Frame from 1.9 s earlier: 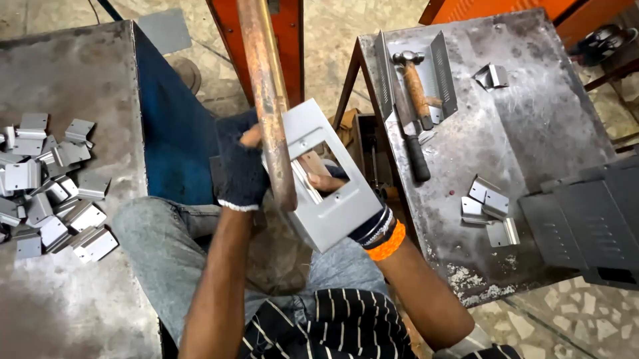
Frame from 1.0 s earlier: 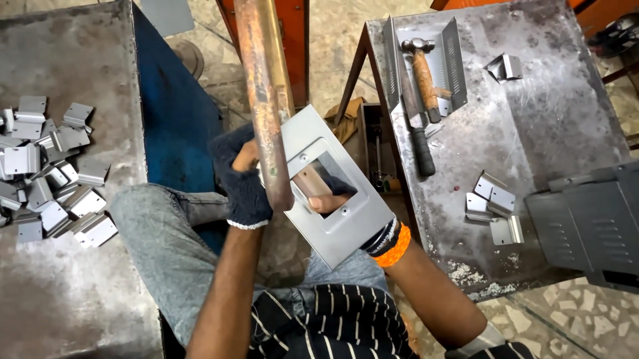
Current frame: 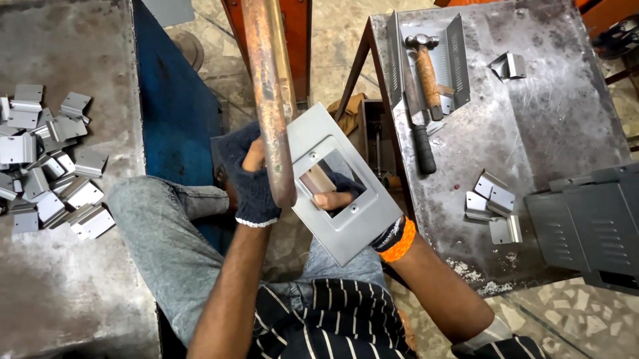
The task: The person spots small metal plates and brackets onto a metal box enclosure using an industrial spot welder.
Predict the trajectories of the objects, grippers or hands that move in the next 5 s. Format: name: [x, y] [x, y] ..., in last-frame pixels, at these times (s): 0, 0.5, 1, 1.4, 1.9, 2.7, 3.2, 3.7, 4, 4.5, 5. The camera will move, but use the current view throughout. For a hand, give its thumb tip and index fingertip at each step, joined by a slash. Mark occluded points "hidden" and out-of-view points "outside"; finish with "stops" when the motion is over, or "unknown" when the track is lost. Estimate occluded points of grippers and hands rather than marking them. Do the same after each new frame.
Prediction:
grey metal enclosure with rectangular cutout: [335, 184] [341, 184] [341, 189] [336, 161] [287, 152] [295, 144] [300, 140] [310, 153] [313, 148] [340, 170] [245, 260]
left hand: [269, 136]/[284, 150] [280, 139]/[288, 147] [271, 140]/[283, 147] [259, 127]/[269, 140] [221, 175]/[166, 137] [289, 208]/[280, 191] [298, 193]/[284, 169] [302, 208]/[280, 183] [302, 199]/[285, 172] [281, 226]/[221, 156] [102, 269]/[141, 279]
right hand: [317, 199]/[311, 182] [320, 198]/[318, 190] [325, 194]/[311, 182] [375, 161]/[355, 156] [337, 146]/[317, 131] [335, 149]/[310, 155] [345, 140]/[327, 150] [356, 132]/[339, 140] [355, 135]/[339, 137] [404, 144]/[388, 135] [266, 275]/[268, 265]

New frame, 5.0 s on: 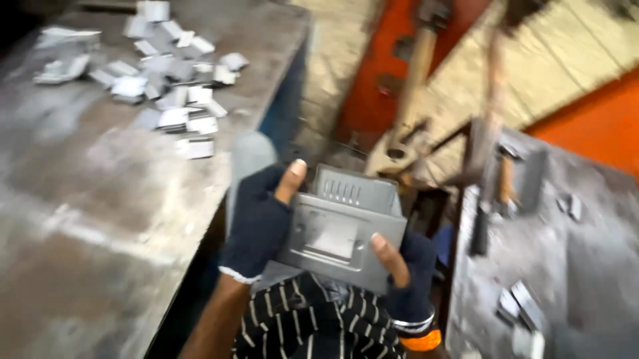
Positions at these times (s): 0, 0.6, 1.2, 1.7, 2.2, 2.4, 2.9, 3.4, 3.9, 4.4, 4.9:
grey metal enclosure with rectangular cutout: [341, 227] [97, 224] [89, 219] [80, 220] [66, 223] stops
bunch of small metal brackets: [192, 118] [192, 118] [192, 118] [192, 118] [192, 118] [192, 118] [174, 97] [162, 86] [164, 87] [164, 59] [244, 62]
left hand: [300, 168]/[299, 192] outside/[21, 269] [115, 244]/[109, 245] [110, 246]/[106, 243] [178, 160]/[127, 147] [196, 137]/[120, 120] [166, 85]/[114, 75] [145, 62]/[114, 65] [141, 69]/[125, 68] [150, 40]/[132, 32] [241, 41]/[224, 26]
right hand: [381, 238]/[374, 235] [110, 216]/[122, 205] [149, 215]/[134, 205] [145, 219]/[132, 205] [187, 153]/[176, 130] [193, 90]/[195, 66] [149, 65]/[154, 50] [158, 59]/[152, 54] [161, 64]/[150, 59] [166, 42]/[154, 32] [256, 46]/[245, 30]

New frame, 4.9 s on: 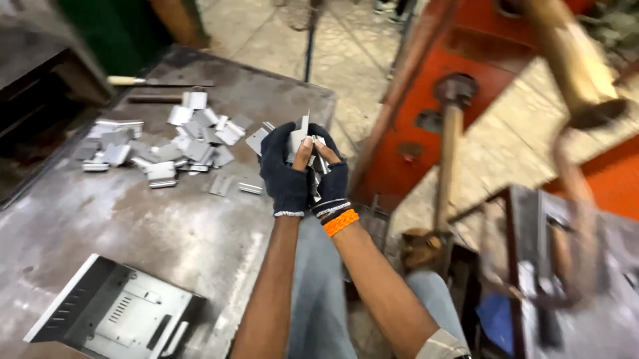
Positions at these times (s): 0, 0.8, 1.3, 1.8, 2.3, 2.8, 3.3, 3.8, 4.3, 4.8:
bunch of small metal brackets: [305, 155] [446, 317] outside outside outside outside outside outside outside hidden
left hand: [307, 141]/[291, 128] outside/[496, 340] outside outside outside outside outside [581, 339]/[570, 337] [280, 226]/[282, 220] [182, 207]/[154, 215]
right hand: [319, 142]/[309, 128] [493, 347]/[481, 329] outside outside outside outside outside [590, 353]/[590, 347] [295, 252]/[297, 241] [210, 201]/[227, 175]

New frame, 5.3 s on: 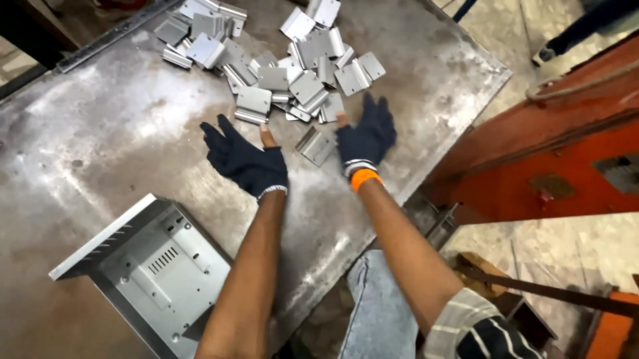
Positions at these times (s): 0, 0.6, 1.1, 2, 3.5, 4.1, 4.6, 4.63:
bunch of small metal brackets: [292, 103] [302, 92] [317, 133] [310, 139] [320, 148] [323, 145] [322, 141] [321, 138]
left hand: [264, 125]/[217, 115] [300, 102]/[282, 89] [315, 134]/[293, 119] [284, 131]/[275, 120] [333, 197]/[295, 141] [342, 204]/[323, 157] [304, 184]/[274, 149] [302, 174]/[272, 140]
right hand: [338, 115]/[367, 93] [312, 113]/[325, 92] [318, 129]/[330, 115] [328, 111]/[340, 96] [333, 169]/[333, 131] [335, 165]/[332, 134] [325, 152]/[345, 116] [325, 149]/[346, 115]

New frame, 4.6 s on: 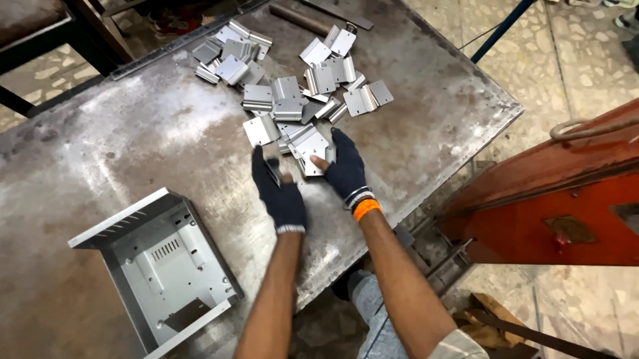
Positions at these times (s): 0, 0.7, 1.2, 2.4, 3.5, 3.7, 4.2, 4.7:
bunch of small metal brackets: [308, 150] [298, 145] [291, 140] [321, 167] [379, 170] [421, 220] outside outside
left hand: [288, 180]/[262, 148] [294, 135]/[274, 121] [289, 140]/[276, 121] [325, 171]/[302, 150] [398, 210]/[389, 174] [445, 289]/[450, 250] outside outside
right hand: [312, 160]/[333, 131] [308, 135]/[313, 121] [291, 138]/[301, 123] [332, 167]/[334, 156] [405, 188]/[392, 173] [451, 248]/[435, 227] outside outside

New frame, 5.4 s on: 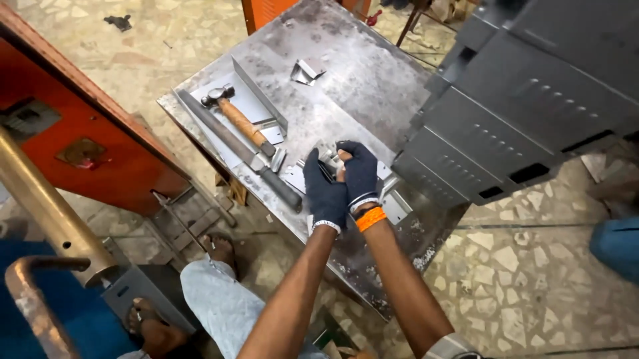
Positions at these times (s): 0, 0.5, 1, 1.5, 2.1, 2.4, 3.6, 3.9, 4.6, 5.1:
bunch of small metal brackets: [330, 163] [330, 166] [337, 172] [343, 184] stops
grey metal enclosure with rectangular cutout: hidden hidden hidden hidden hidden outside outside outside outside [142, 302]
left hand: [343, 169]/[313, 151] [340, 172]/[304, 145] [344, 198]/[319, 159] [349, 225]/[325, 178] [349, 222]/[326, 177] [359, 176]/[338, 137] [391, 116]/[360, 73] [313, 138]/[312, 107] outside [9, 320]/[35, 301]
right hand: [341, 152]/[340, 147] [339, 157]/[338, 149] [347, 183]/[355, 164] [372, 331]/[370, 349] [330, 281]/[338, 272] [551, 102]/[592, 82] outside outside [157, 313]/[139, 309] [239, 265]/[231, 261]

